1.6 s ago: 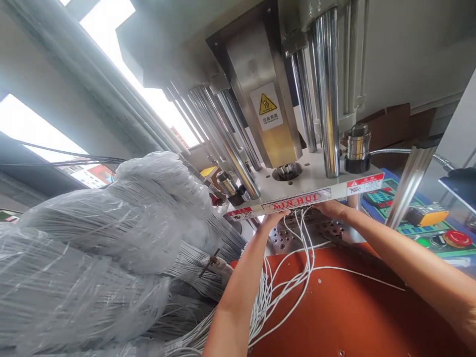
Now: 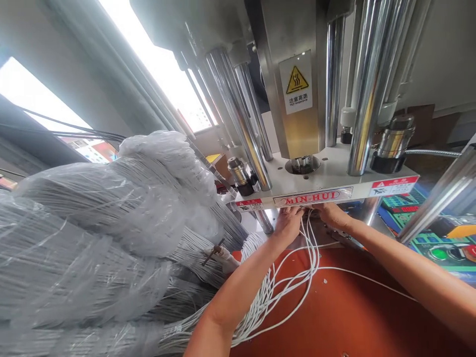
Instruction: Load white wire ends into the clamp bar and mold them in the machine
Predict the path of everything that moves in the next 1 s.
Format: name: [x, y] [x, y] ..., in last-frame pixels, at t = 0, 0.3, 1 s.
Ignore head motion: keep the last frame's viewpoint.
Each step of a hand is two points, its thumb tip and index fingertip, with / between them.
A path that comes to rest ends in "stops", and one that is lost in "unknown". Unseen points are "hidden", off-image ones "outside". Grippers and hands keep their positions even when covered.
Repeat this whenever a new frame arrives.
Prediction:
left hand: [301, 218]/[307, 211] [298, 218]/[305, 211] [317, 217]/[317, 207]

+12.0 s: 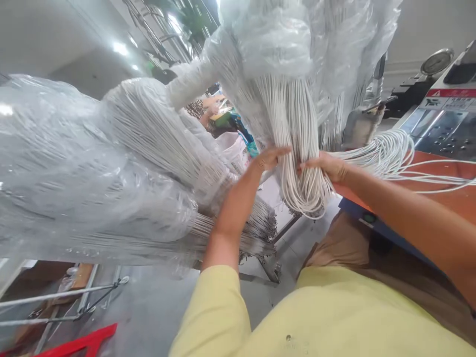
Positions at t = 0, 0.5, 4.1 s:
plastic-wrapped white wire bundle: [288, 104] [292, 106] [288, 125]
left hand: [290, 146]/[293, 143] [283, 159]/[292, 156] [278, 135]/[277, 133]
right hand: [303, 165]/[302, 165] [339, 168]/[329, 160] [282, 142]/[281, 140]

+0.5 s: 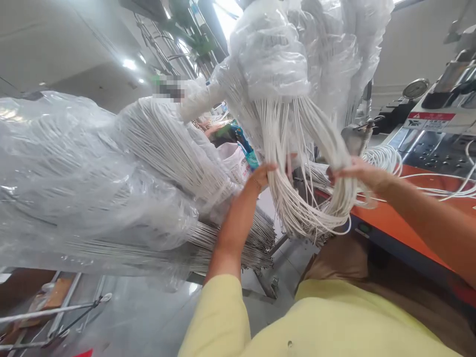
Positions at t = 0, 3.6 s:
plastic-wrapped white wire bundle: [290, 124] [286, 141]
left hand: [282, 171]/[290, 168] [277, 149]/[276, 147]
right hand: [333, 180]/[324, 172] [282, 156]/[281, 154]

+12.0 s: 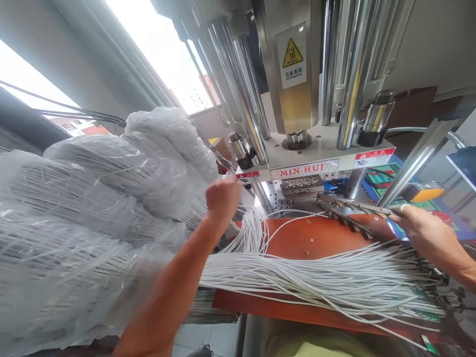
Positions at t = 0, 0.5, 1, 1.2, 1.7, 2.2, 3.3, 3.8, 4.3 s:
metal clamp bar: [358, 206] [355, 212] [352, 218] [342, 229] [327, 222] [337, 230] stops
single white wire: [249, 188] [297, 208] [308, 206] [302, 218] [302, 214] [252, 205] [288, 233] [291, 246] [276, 242]
left hand: [242, 186]/[238, 189] [306, 213]/[312, 210] [300, 202]/[308, 201] [301, 209]/[303, 214] [297, 217]/[303, 214] [272, 198]/[275, 202] [293, 235]/[290, 243] [289, 245]/[288, 252] [281, 245]/[284, 252]

